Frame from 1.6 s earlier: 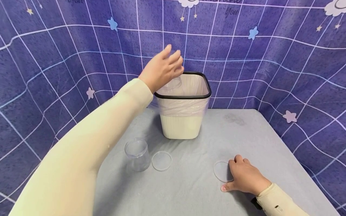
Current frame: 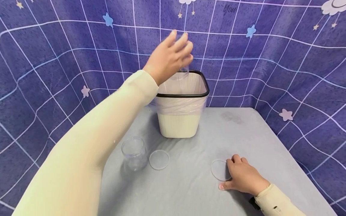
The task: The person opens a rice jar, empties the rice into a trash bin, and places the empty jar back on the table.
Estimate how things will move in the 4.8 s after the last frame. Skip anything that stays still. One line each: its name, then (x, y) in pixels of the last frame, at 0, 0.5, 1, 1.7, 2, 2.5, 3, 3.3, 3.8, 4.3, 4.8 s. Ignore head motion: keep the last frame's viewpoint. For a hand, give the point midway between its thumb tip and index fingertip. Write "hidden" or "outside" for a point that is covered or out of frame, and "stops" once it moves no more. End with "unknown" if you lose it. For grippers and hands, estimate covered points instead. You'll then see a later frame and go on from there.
clear plastic jar: (179, 66) (177, 65) (175, 69) (165, 46) (166, 60) (173, 81) (174, 98) (183, 113) (193, 130) (199, 144) (204, 153)
left hand: (179, 61) (176, 59) (174, 58) (155, 53) (158, 70) (166, 91) (170, 108) (179, 122) (188, 140) (193, 149) (196, 157)

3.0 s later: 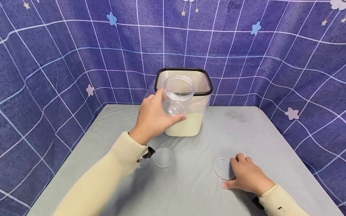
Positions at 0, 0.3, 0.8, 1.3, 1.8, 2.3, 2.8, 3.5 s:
clear plastic jar: (177, 96) (186, 112) (196, 129) (203, 143) (207, 152) (207, 156) (206, 157) hidden
left hand: (173, 106) (182, 120) (191, 139) (196, 148) (200, 155) (199, 160) (197, 161) unknown

